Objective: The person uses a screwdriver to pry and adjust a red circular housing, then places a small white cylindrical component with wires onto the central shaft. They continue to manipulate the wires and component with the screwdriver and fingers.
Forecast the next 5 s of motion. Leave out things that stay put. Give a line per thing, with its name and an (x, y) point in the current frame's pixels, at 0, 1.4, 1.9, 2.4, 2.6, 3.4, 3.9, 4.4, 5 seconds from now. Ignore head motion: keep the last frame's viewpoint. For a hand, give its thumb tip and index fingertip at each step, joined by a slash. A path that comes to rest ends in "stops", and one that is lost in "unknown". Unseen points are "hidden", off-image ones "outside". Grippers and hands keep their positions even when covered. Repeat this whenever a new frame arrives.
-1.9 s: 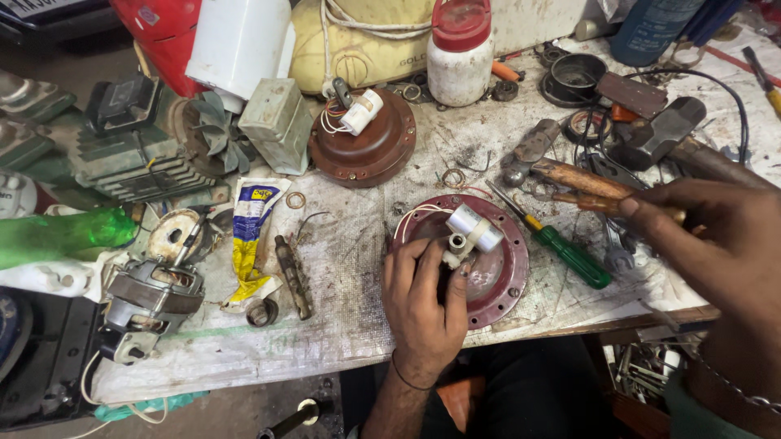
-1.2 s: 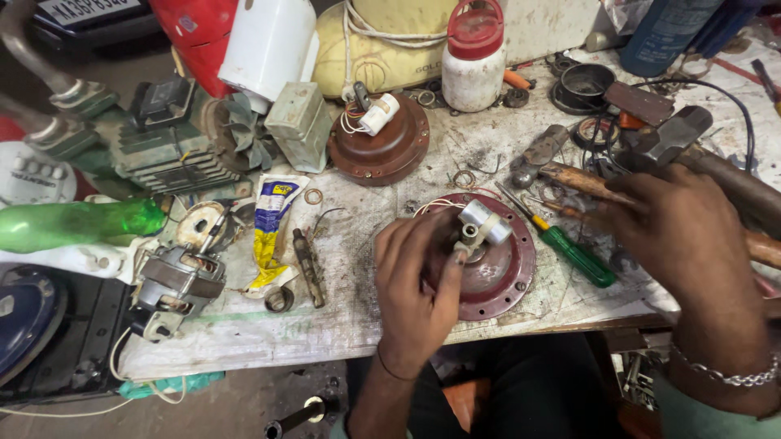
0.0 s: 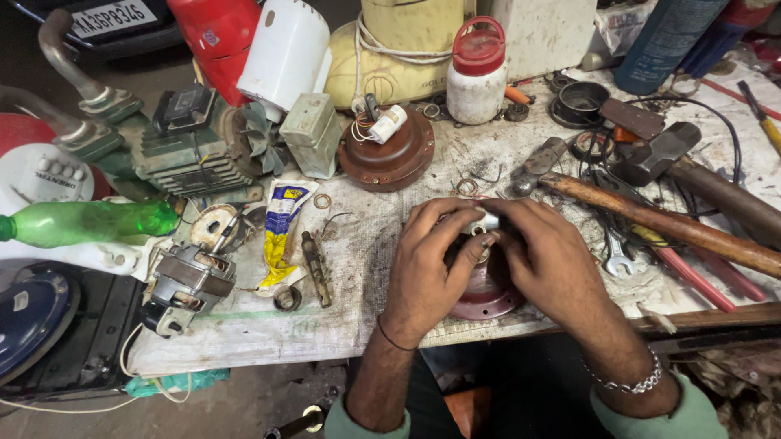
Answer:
silver-white cylindrical capacitor with wires: (480, 221) (471, 220) (471, 217) (468, 219) (464, 220) (461, 226) (461, 226) (469, 221) (469, 221)
left hand: (490, 240)/(477, 213) (477, 271)/(467, 202) (479, 268)/(483, 221) (489, 262)/(464, 201) (489, 259)/(447, 193) (495, 258)/(456, 210) (495, 260)/(457, 210) (484, 265)/(469, 201) (486, 263)/(471, 200)
right hand: (507, 242)/(491, 201) (517, 256)/(515, 219) (512, 330)/(527, 234) (511, 314)/(526, 215) (517, 312)/(527, 227) (532, 319)/(536, 246) (536, 321)/(542, 250) (532, 318)/(538, 245) (559, 297)/(572, 231)

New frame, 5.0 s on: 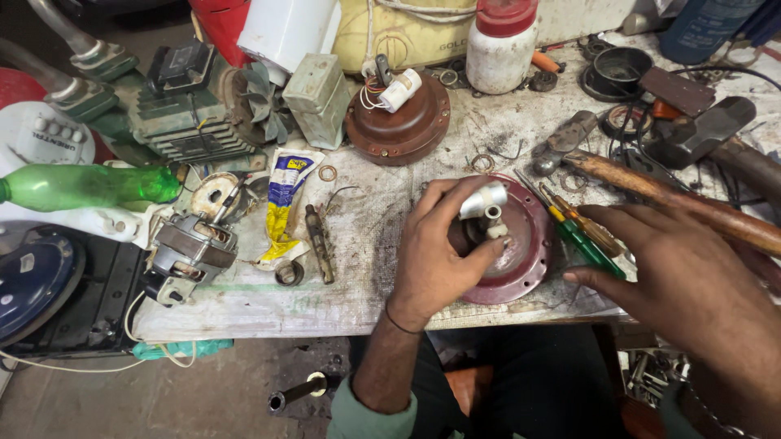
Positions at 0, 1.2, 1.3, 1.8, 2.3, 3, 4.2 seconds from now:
amber-handled tester screwdriver: (587, 227) (626, 203) (633, 207) (629, 249) (508, 294) (535, 282) (696, 200)
left hand: (498, 247)/(487, 178) (443, 267)/(455, 239) (445, 264)/(450, 242) (421, 238)/(423, 230) (424, 261)/(429, 248) (483, 263)/(489, 240) (474, 255)/(474, 241)
right hand: (574, 286)/(595, 216) (633, 247)/(647, 199) (627, 250)/(647, 193) (592, 259)/(589, 245) (488, 299)/(493, 270) (519, 267)/(521, 239) (678, 182)/(637, 196)

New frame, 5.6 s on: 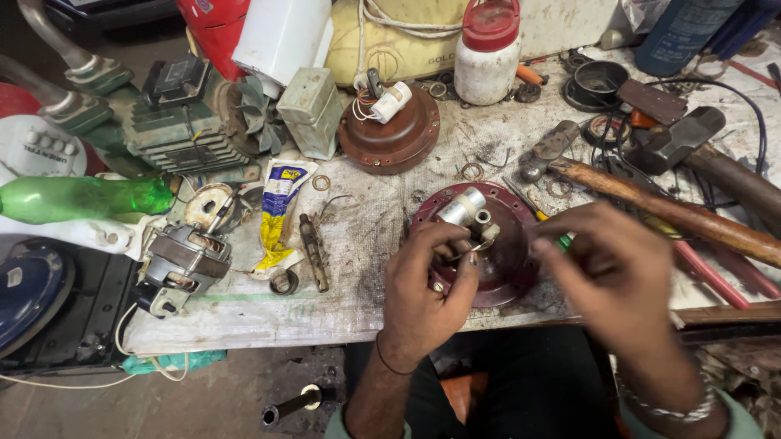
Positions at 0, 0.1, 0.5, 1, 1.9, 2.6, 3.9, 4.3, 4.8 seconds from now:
amber-handled tester screwdriver: (583, 262) (540, 278) (518, 283) (542, 273) (541, 276) (543, 252) (516, 268) (567, 259) (542, 269)
left hand: (471, 257)/(463, 233) (471, 260)/(464, 233) (480, 264)/(473, 239) (486, 266)/(471, 255) (484, 267)/(468, 258) (481, 263)/(465, 259) (470, 264)/(456, 248) (466, 256)/(442, 233) (468, 256)/(444, 230)
right hand: (541, 242)/(547, 225) (510, 256)/(517, 231) (498, 259)/(508, 238) (499, 257)/(501, 243) (497, 259)/(503, 254) (496, 260)/(497, 255) (506, 276)/(504, 248) (558, 284)/(575, 259) (533, 289)/(530, 250)

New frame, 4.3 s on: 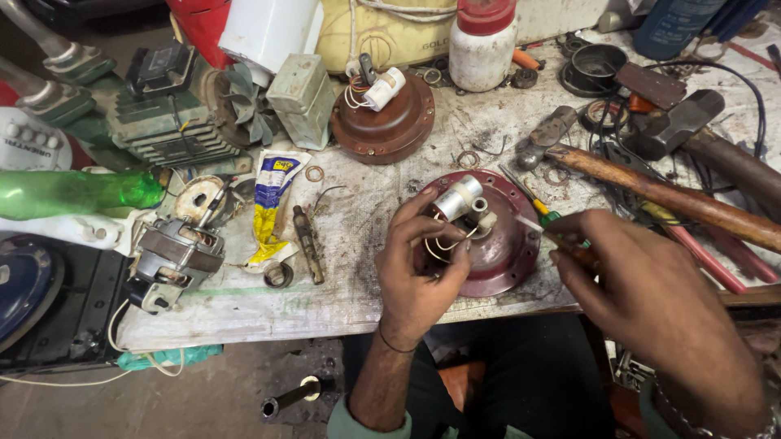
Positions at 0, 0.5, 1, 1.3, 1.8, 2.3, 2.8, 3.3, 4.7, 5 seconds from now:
amber-handled tester screwdriver: (566, 246) (541, 257) (538, 257) (529, 259) (526, 261) (523, 261) stops
right hand: (556, 271)/(574, 246) (532, 277)/(529, 238) (529, 275)/(527, 238) (521, 274)/(528, 246) (521, 276)/(528, 248) (518, 281)/(528, 250) (517, 280)/(525, 246) (521, 283)/(527, 250) (511, 284)/(523, 245) (515, 280)/(525, 245)

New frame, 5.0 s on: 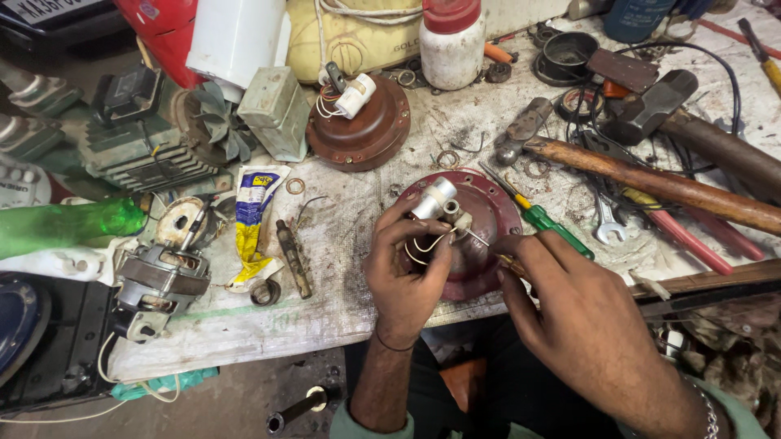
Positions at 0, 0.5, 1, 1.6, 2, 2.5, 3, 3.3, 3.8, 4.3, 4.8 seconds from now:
amber-handled tester screwdriver: (506, 259) (508, 259) (508, 260) (507, 264) (503, 260) (503, 262) (501, 253) (507, 260) (509, 253) (497, 248) (522, 265)
left hand: (447, 239)/(422, 221) (449, 240)/(431, 223) (450, 240)/(434, 225) (452, 240)/(434, 222) (453, 239)/(433, 219) (459, 240)/(449, 196) (461, 238)/(448, 196) (462, 235)/(446, 194) (459, 236)/(448, 196) stops
right hand: (500, 283)/(508, 247) (502, 282)/(507, 245) (507, 288)/(509, 248) (506, 291)/(508, 247) (500, 279)/(516, 252) (503, 287)/(511, 255) (517, 283)/(514, 253) (500, 277)/(510, 243) (510, 265)/(503, 235) (507, 272)/(495, 241) (502, 271)/(499, 247)

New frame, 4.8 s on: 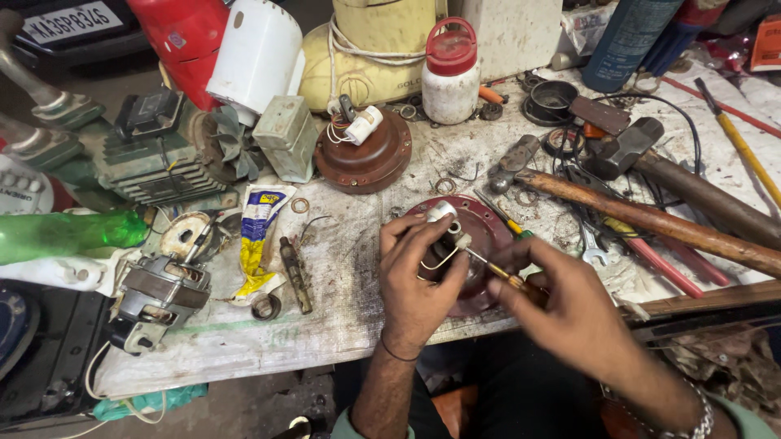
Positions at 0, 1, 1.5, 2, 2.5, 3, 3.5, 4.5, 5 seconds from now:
amber-handled tester screwdriver: (515, 282) (513, 287) (505, 276) (511, 269) (474, 287) (494, 295) (513, 300) (478, 299) (456, 279)
left hand: (462, 256)/(450, 221) (462, 256)/(450, 223) (461, 257)/(449, 219) (437, 296)/(440, 283) (446, 291)/(447, 279) (448, 287)/(445, 277) (448, 288)/(448, 278) (442, 290)/(441, 280) (433, 293)/(431, 278)
right hand: (497, 287)/(494, 265) (501, 293)/(498, 268) (501, 288)/(492, 259) (492, 289)/(493, 264) (474, 292)/(470, 272) (471, 286)/(476, 263) (475, 288)/(475, 269) (465, 291)/(464, 269) (457, 270)/(446, 249)

